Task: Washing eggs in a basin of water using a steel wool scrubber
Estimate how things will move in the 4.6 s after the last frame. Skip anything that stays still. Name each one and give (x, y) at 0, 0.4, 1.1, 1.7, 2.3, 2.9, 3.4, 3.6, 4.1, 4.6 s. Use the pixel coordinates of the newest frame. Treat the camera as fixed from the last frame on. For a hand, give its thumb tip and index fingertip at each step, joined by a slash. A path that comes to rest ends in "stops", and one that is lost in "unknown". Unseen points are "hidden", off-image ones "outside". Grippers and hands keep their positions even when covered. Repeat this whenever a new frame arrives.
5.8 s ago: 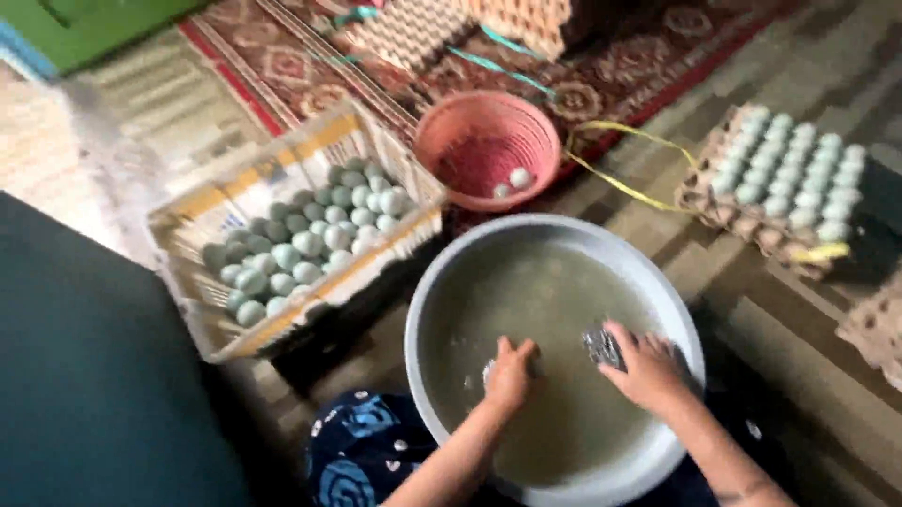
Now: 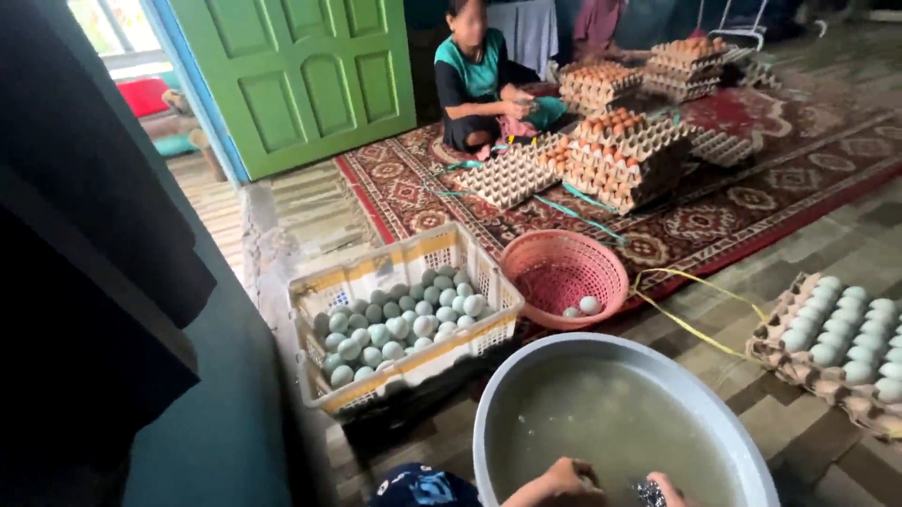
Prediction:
steel wool scrubber: hidden (654, 489) (661, 499) (628, 455) (637, 445) (640, 445) (626, 444) (640, 447) (646, 450) (632, 463)
pale blue-green egg: hidden (574, 462) (591, 455) (602, 464) (614, 474) (616, 483) (608, 480) (618, 484) (623, 491) (607, 479)
left hand: (600, 496)/(598, 493) (593, 485)/(586, 476) (586, 432)/(595, 444) (602, 440)/(621, 455) (596, 443)/(618, 455) (615, 446)/(622, 461) (608, 450)/(625, 456) (612, 455)/(619, 466) (623, 462)/(627, 471) (596, 453)/(595, 461)

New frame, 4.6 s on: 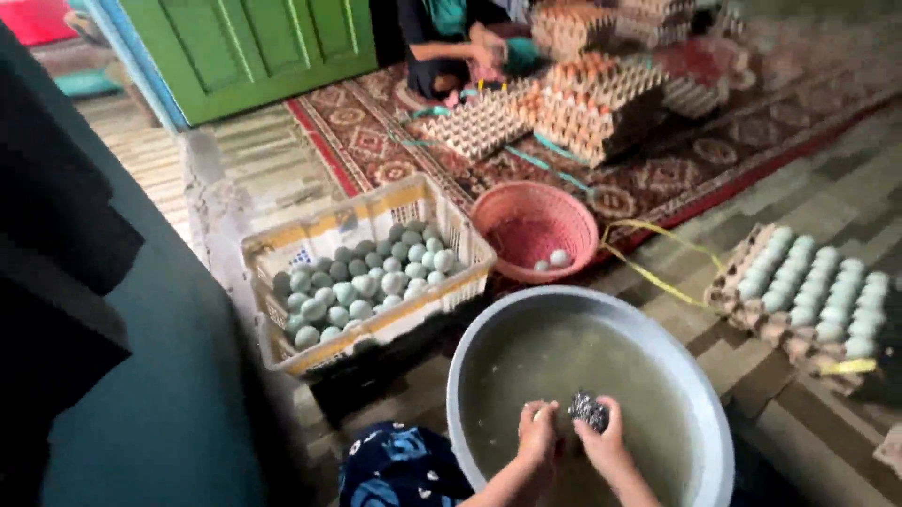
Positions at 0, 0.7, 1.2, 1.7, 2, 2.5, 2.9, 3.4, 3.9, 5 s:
steel wool scrubber: (588, 411) (576, 413) (574, 423) (566, 420) (564, 428) (572, 409) (590, 395) (569, 410) (600, 404) (569, 406)
pale blue-green egg: (564, 428) (547, 416) (546, 416) hidden hidden hidden (566, 430) (567, 432) (569, 434) hidden
left hand: (554, 404)/(553, 412) (536, 398)/(546, 407) (534, 398)/(543, 404) (531, 398)/(531, 400) (528, 399)/(529, 405) (549, 394)/(567, 408) (559, 406)/(578, 417) (563, 412)/(571, 421) (575, 399)/(588, 414) (558, 405)/(580, 407)
right hand: (577, 421)/(597, 399) (567, 425)/(582, 400) (569, 444)/(580, 400) (563, 442)/(574, 399) (569, 449)/(578, 402) (557, 416)/(587, 393) (574, 403)/(598, 392) (560, 416)/(595, 391) (579, 404)/(604, 392) (557, 416)/(584, 391)

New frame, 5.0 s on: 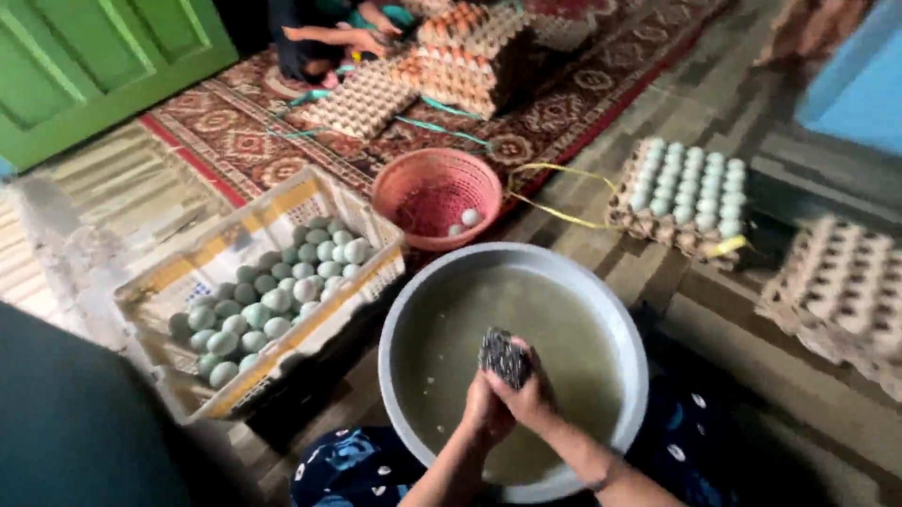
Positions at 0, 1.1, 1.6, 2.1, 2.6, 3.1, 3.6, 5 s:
steel wool scrubber: (505, 358) (534, 338) (534, 343) (507, 355) (518, 349) (540, 343) (521, 365) (508, 368)
pale blue-green egg: hidden (514, 389) (492, 373) (495, 378) (498, 384) (497, 373) (492, 373) (488, 383)
left hand: (496, 359)/(517, 354) (512, 368)/(511, 371) (480, 355)/(494, 357) (498, 358)/(510, 367) (493, 363)/(513, 361) (487, 357)/(490, 368) (480, 362)/(489, 370) (474, 369)/(481, 371)
right hand: (496, 370)/(515, 339) (518, 351)/(541, 325) (516, 358)/(540, 332) (500, 361)/(519, 342) (494, 368)/(516, 342) (521, 352)/(550, 338) (514, 384)/(525, 354) (505, 390)/(514, 361)

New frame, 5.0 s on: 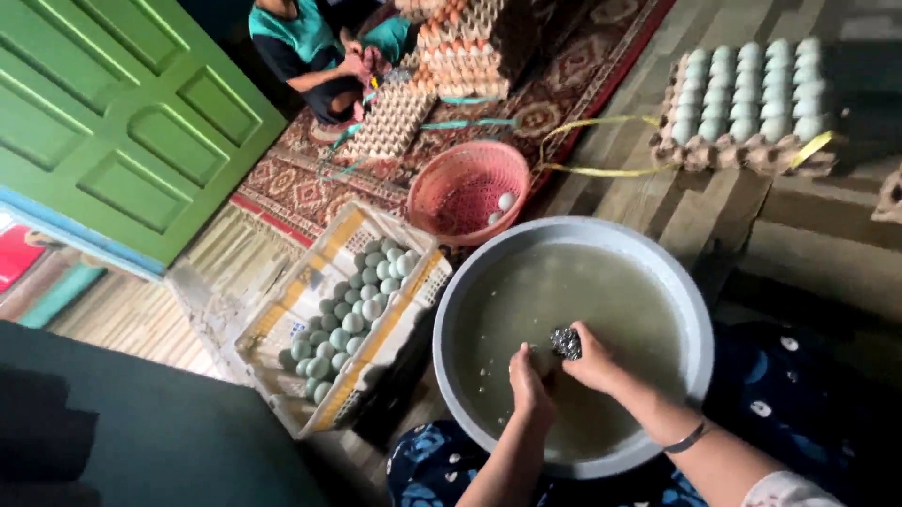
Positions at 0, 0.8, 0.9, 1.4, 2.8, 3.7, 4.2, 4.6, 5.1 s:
steel wool scrubber: (565, 342) (572, 339) (573, 342) (571, 347) (577, 339) (577, 336) (582, 316) (554, 344) (565, 330)
pale blue-green egg: (541, 361) (546, 355) (547, 359) (540, 356) hidden (550, 355) (544, 348) (550, 356) (559, 367)
left hand: (524, 350)/(533, 350) (529, 346)/(540, 351) (528, 346)/(539, 350) (526, 344)/(538, 346) (557, 359)/(537, 351) (527, 344)/(542, 350) (530, 334)/(543, 343) (557, 360)/(554, 341) (550, 340)/(562, 348)
right hand: (566, 365)/(570, 334) (572, 359)/(576, 327) (571, 359)/(577, 325) (573, 361)/(570, 322) (574, 356)/(580, 324) (569, 351)/(582, 325) (562, 319)/(582, 310) (542, 362)/(559, 329) (548, 350)/(568, 326)

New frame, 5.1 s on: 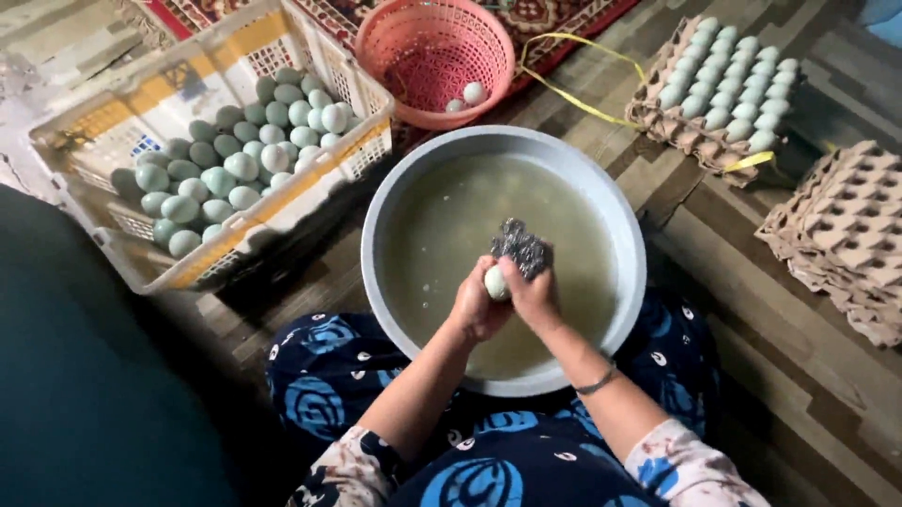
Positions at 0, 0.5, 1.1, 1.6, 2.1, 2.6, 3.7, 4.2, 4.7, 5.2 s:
steel wool scrubber: (520, 248) (512, 254) (502, 262) (532, 243) (518, 261) (537, 253) (536, 239) (528, 243) (510, 256) (530, 239)
pale blue-green egg: (496, 282) (495, 279) (506, 284) (515, 289) (501, 288) (494, 273) (513, 283) (509, 282) stops
right hand: (498, 263)/(523, 245) (500, 265)/(525, 242) (489, 276)/(516, 243) (503, 248)/(516, 248) (506, 265)/(511, 262) (525, 270)/(548, 237) (514, 256)/(541, 243) (509, 256)/(536, 236) (500, 267)/(532, 238) (511, 251)/(535, 236)

